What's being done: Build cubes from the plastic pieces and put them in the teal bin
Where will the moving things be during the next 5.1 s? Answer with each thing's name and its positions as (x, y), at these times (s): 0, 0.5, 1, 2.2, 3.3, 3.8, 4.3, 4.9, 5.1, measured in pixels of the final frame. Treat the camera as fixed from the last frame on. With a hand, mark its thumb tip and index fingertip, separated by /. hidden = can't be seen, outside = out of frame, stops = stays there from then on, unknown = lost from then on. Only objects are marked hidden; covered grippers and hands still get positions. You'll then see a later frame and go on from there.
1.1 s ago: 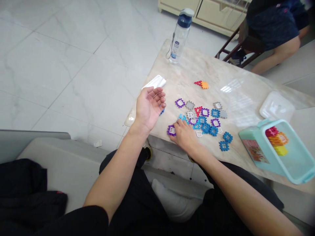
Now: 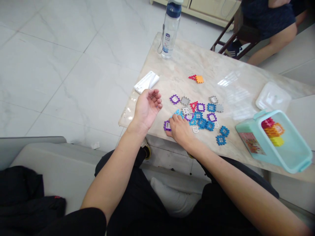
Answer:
purple square tile with white window: (189, 117) (189, 117) (189, 117) (203, 114) (199, 117) (186, 116) (168, 124) stops
left hand: (156, 89)/(155, 91) (154, 87)/(153, 90) (158, 88)/(156, 89) (184, 93)/(185, 97) (199, 118)/(191, 115) (169, 98)/(164, 100) (164, 101)/(163, 101) (164, 102)/(163, 104) (165, 103)/(164, 105)
right hand: (168, 130)/(171, 124) (168, 130)/(171, 123) (198, 112)/(195, 111) (199, 120)/(204, 113) (196, 124)/(195, 114) (187, 122)/(189, 114) (171, 130)/(172, 123) stops

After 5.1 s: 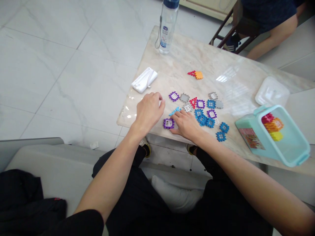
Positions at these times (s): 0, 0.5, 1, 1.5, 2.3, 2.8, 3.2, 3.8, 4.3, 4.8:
purple square tile with white insert: (212, 114) (212, 114) (212, 114) (214, 112) (212, 105) (201, 101) (210, 102) (206, 106) (230, 95) (207, 100)
left hand: (164, 101)/(163, 103) (164, 102)/(164, 103) (174, 102)/(172, 103) (184, 104)/(180, 104) (200, 103)/(194, 102) (201, 103)/(194, 101) (206, 103)/(198, 102) (204, 107)/(203, 106) (199, 99)/(196, 98) (203, 106)/(194, 103)
right hand: (171, 129)/(173, 121) (175, 130)/(176, 119) (222, 117)/(224, 112) (209, 112)/(214, 113) (206, 111)/(209, 102) (236, 101)/(230, 96) (217, 99)/(207, 112) (204, 102)/(201, 110) (226, 92)/(222, 89) (200, 105)/(199, 97)

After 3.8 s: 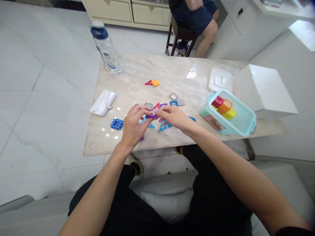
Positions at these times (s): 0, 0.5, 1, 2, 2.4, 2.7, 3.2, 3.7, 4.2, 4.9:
purple square tile with white window: (139, 138) (139, 138) (139, 138) (139, 138) (139, 138) (139, 138) (139, 138) (139, 139) (139, 139) (142, 132)
purple square tile with white window: (139, 136) (139, 136) (139, 136) (139, 136) (139, 136) (139, 136) (139, 136) (139, 138) (139, 137) (142, 131)
purple square tile with white insert: (152, 116) (166, 100) (153, 110) (139, 134) (136, 137) (136, 138) (137, 138) (137, 137) (138, 137) (140, 131)
left hand: (154, 116)/(153, 115) (147, 110)/(147, 109) (153, 115)/(148, 114) (111, 109)/(120, 110) (109, 107)/(116, 110) (107, 106)/(115, 110) (111, 110)/(113, 110) (112, 112)/(114, 110) (116, 112)/(116, 111) (118, 114)/(119, 111)
right hand: (150, 112)/(155, 118) (164, 99)/(164, 96) (152, 115)/(149, 107) (141, 140)/(141, 131) (139, 143)/(139, 134) (139, 143)/(139, 135) (142, 142)/(141, 134) (142, 142)/(142, 134) (142, 142)/(142, 134) (145, 136)/(146, 129)

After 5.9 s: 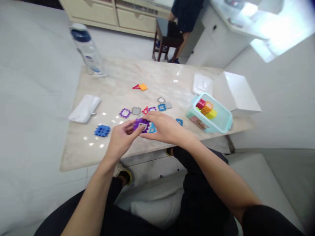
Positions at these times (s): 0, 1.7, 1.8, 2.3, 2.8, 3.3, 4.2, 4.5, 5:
purple square tile with white window: (142, 127) hidden hidden hidden (168, 108) (232, 106) (216, 111) stops
purple square tile with white window: (142, 125) hidden hidden hidden (169, 107) (233, 105) (216, 110) stops
purple square tile with white insert: (142, 125) (162, 109) (161, 109) (154, 112) (166, 107) (231, 104) (216, 109) stops
left hand: (148, 127)/(143, 122) (172, 115)/(162, 114) (172, 117)/(161, 115) (164, 118)/(153, 116) (154, 110)/(154, 112) (146, 116)/(147, 115) (151, 121)/(148, 118) stops
right hand: (141, 136)/(141, 123) (172, 111)/(167, 111) (170, 111)/(165, 111) (162, 114)/(159, 113) (166, 111)/(169, 105) (223, 108)/(229, 102) (213, 113)/(217, 108) (213, 114)/(217, 109) (215, 117)/(221, 111)

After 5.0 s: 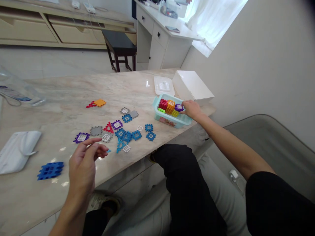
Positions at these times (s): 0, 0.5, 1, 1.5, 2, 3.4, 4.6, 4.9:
blue square frame tile: (136, 135) (136, 135) (136, 135) (136, 135) (137, 140) (85, 145) (97, 142) (95, 143)
small white window insert: (140, 128) (140, 128) (140, 128) hidden hidden (141, 128) (85, 142) (92, 138)
left hand: (102, 143)/(101, 139) (102, 142)/(101, 139) (66, 153)/(69, 149) (37, 164)/(46, 159) (84, 153)/(87, 150) (73, 150)/(80, 149) (89, 148)/(92, 148) (86, 148)/(88, 147)
right hand: (180, 113)/(182, 107) (178, 112)/(182, 107) (152, 121)/(151, 118) (139, 143)/(134, 135) (138, 146)/(136, 135) (141, 131)/(142, 124) (103, 140)/(93, 142) (102, 134)/(93, 134)

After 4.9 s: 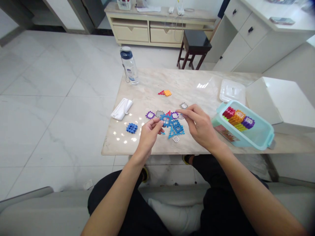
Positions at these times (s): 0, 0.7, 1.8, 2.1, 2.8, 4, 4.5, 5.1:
blue square frame tile: (165, 121) (171, 125) (169, 125) (169, 124) (172, 117) (160, 123) (166, 123) (165, 123)
small white window insert: (180, 116) (175, 123) (172, 125) (172, 124) hidden (170, 118) (168, 120) (168, 123)
left hand: (165, 121)/(163, 121) (176, 127)/(175, 126) (174, 126)/(170, 126) (174, 126)/(170, 126) (170, 122)/(172, 119) (163, 118)/(168, 127) (168, 121)/(170, 129) (166, 122)/(168, 128)
right hand: (183, 116)/(175, 113) (173, 125)/(175, 126) (171, 123)/(173, 125) (170, 124)/(173, 120) (168, 124)/(170, 124) (171, 119)/(171, 120) (170, 125)/(167, 127) (173, 122)/(171, 120)

